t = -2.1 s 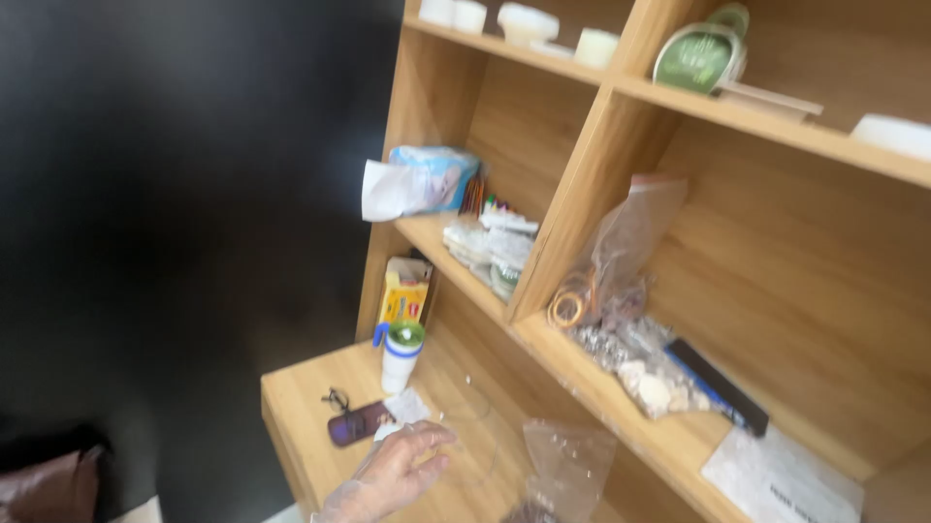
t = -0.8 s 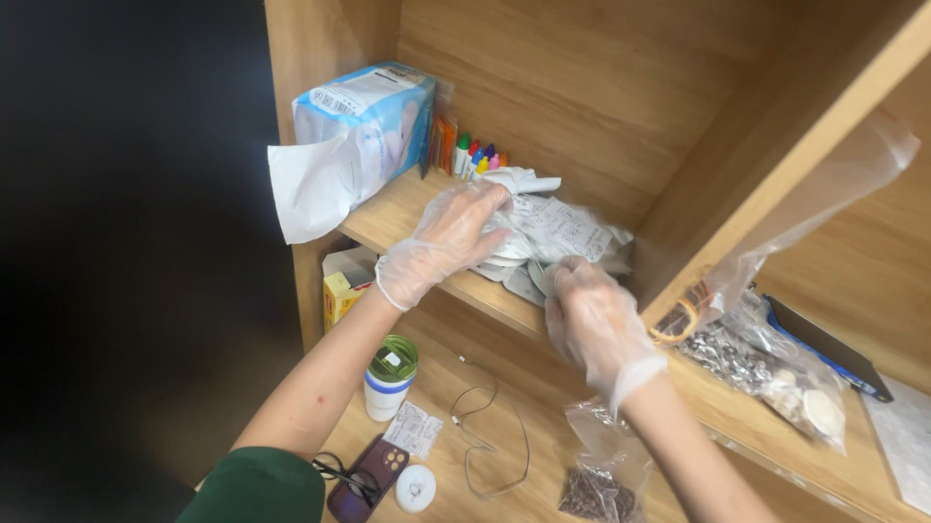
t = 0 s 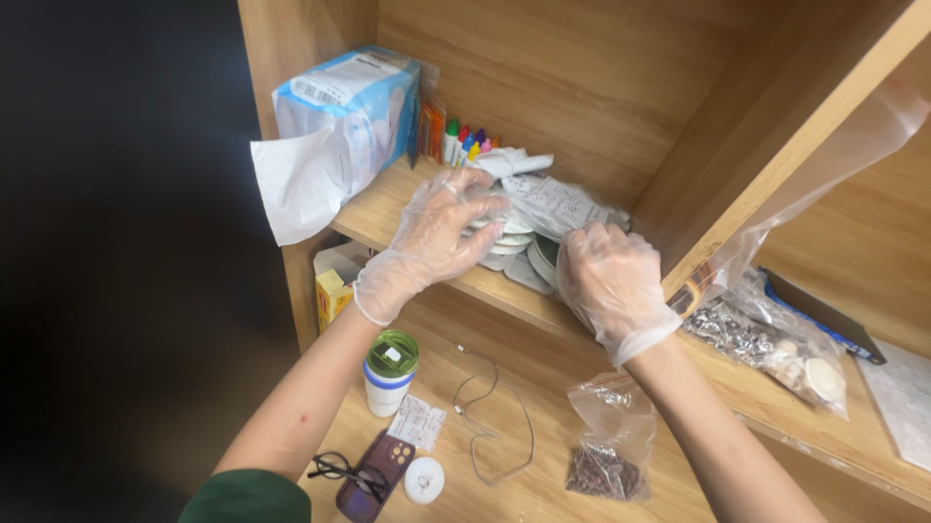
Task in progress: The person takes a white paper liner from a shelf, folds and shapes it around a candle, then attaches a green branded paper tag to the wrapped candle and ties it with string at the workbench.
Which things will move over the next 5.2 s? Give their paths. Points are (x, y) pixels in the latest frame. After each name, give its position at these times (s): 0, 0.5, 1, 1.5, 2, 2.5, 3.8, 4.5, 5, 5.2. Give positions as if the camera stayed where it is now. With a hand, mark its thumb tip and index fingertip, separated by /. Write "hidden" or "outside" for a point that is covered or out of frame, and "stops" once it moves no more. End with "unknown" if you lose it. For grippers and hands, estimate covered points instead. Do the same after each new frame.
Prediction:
white and green four-petal paper wrapper: (524, 241) (528, 251) (531, 274) (622, 275) outside outside outside outside outside outside
left hand: (492, 228)/(501, 210) (462, 269)/(478, 245) (459, 315)/(474, 286) (490, 352)/(472, 256) outside outside outside outside outside outside
right hand: (579, 252)/(590, 259) (584, 301)/(589, 299) (581, 330)/(578, 308) (709, 357)/(694, 342) outside outside unknown

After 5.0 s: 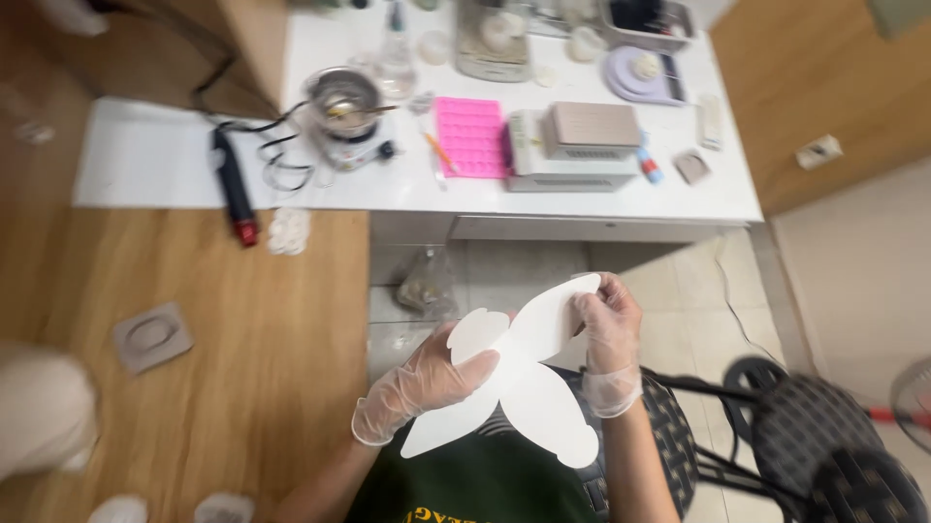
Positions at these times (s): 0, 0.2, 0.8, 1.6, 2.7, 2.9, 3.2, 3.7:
white and green four-petal paper wrapper: (506, 366) (489, 370) (475, 383) (473, 358) (478, 412) (474, 417) (478, 421) (482, 420)
left hand: (494, 357)/(512, 328) (473, 364)/(482, 330) (456, 375)/(461, 334) (468, 343)/(488, 309) (477, 381)/(474, 374) (474, 388)/(473, 377) (477, 399)/(498, 376) (476, 402)/(503, 382)
right hand: (580, 297)/(580, 285) (555, 286)/(546, 271) (535, 289)/(524, 303) (621, 271)/(613, 273) (524, 329)/(506, 319) (529, 344)/(510, 325) (537, 331)/(517, 325) (520, 343)/(505, 332)

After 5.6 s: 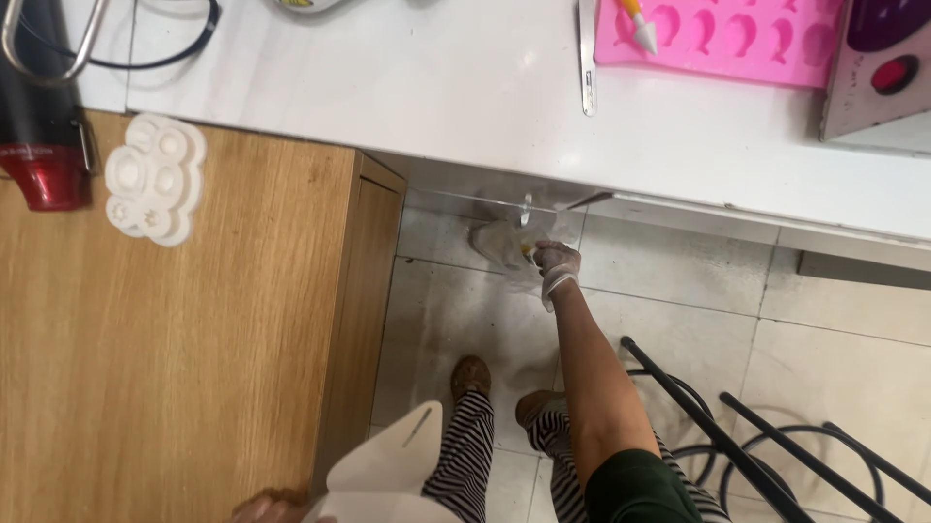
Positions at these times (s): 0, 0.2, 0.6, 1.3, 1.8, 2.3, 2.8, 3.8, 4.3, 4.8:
white and green four-petal paper wrapper: hidden hidden (324, 491) (336, 501) (326, 514) (329, 507) (339, 484) (313, 446) outside outside
right hand: (536, 249)/(535, 245) (544, 261)/(540, 255) outside/(423, 516) (451, 493)/(444, 468) (498, 498)/(480, 474) (486, 503)/(468, 487) (539, 319)/(534, 311) outside/(419, 497) outside outside

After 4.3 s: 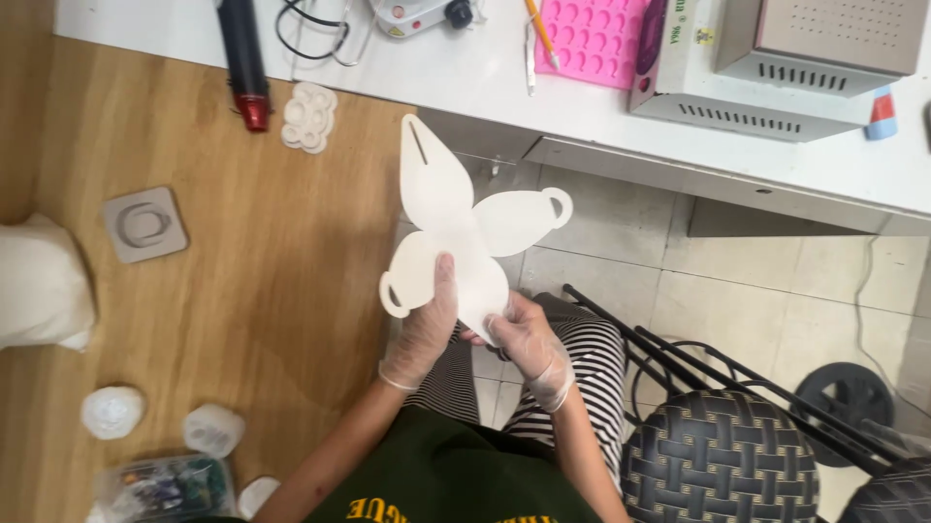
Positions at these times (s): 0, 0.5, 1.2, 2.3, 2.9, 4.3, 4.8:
white and green four-petal paper wrapper: (457, 243) (455, 238) (440, 224) (384, 214) (462, 163) outside outside
left hand: (447, 261)/(453, 259) (445, 255)/(454, 251) (425, 240)/(431, 235) (380, 218)/(378, 216) (438, 175)/(441, 165) outside outside
right hand: (488, 318)/(470, 299) (489, 328)/(476, 310) (490, 318)/(479, 301) (518, 230)/(515, 224) (613, 268)/(592, 252) outside outside

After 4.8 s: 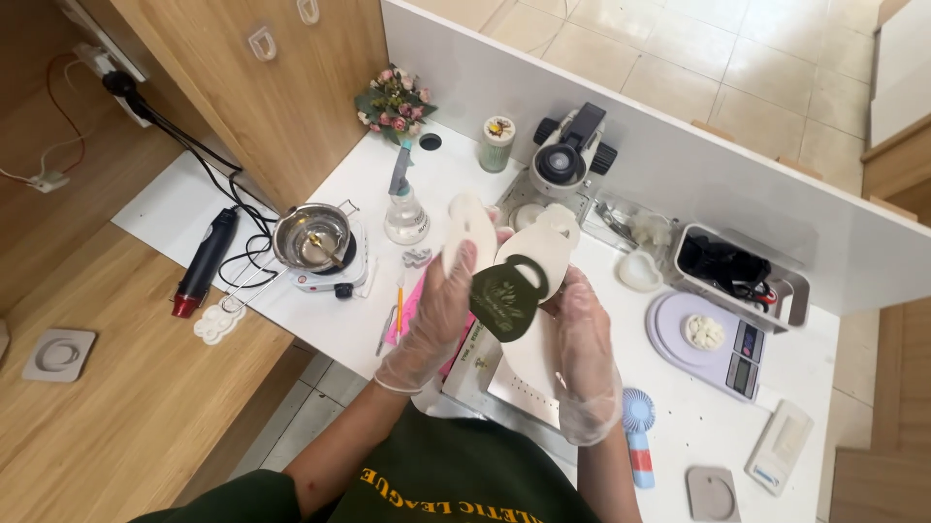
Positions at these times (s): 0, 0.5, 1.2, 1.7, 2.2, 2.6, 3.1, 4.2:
white and green four-petal paper wrapper: (509, 288) (568, 323) (581, 303) (563, 312) (564, 330) (561, 348) (568, 368) (536, 380)
left hand: (473, 243)/(495, 216) (565, 279)/(583, 242) (555, 260)/(552, 245) (546, 291)/(551, 257) (550, 276)/(557, 242) (538, 295)/(573, 257) (550, 314)/(601, 289) (546, 313)/(546, 303)
right hand: (553, 290)/(536, 267) (582, 310)/(584, 297) (639, 288)/(625, 276) (587, 294)/(589, 286) (582, 311)/(591, 283) (576, 314)/(581, 297) (573, 314)/(572, 310) (551, 327)/(565, 332)

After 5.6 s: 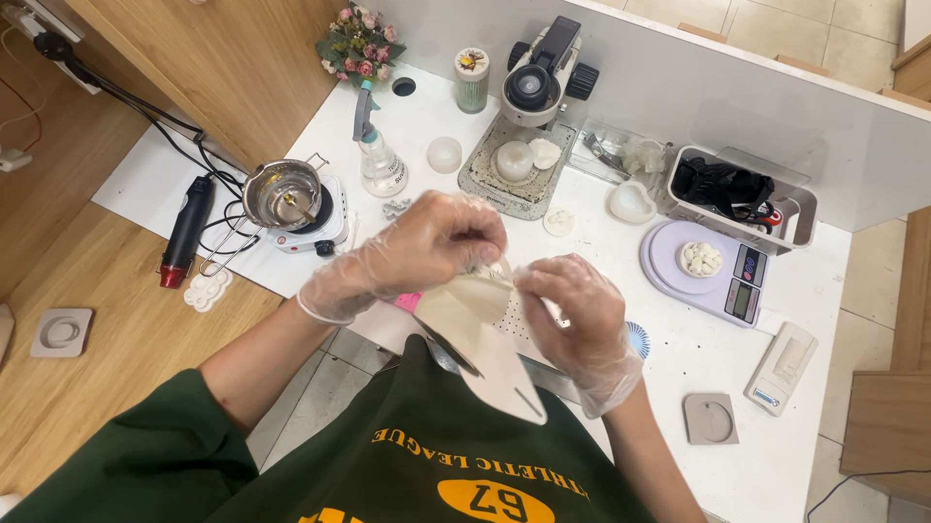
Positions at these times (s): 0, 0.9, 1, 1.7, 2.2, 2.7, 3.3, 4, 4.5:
white and green four-petal paper wrapper: (477, 327) (493, 329) (493, 330) (514, 327) (512, 323) (500, 323) (492, 321) (488, 329) (471, 319)
left hand: (494, 257)/(494, 250) (518, 272)/(519, 261) (518, 271)/(520, 260) (527, 269)/(528, 262) (525, 252)/(523, 253) (514, 245)/(508, 248) (522, 261)/(516, 243) (514, 265)/(511, 251) (506, 250)/(502, 235)
right hand: (524, 293)/(522, 282) (522, 289)/(526, 299) (521, 288)/(526, 298) (543, 287)/(540, 263) (537, 280)/(536, 266) (531, 283)/(531, 269) (517, 269)/(519, 270) (518, 283)/(514, 281) (508, 269)/(513, 251)

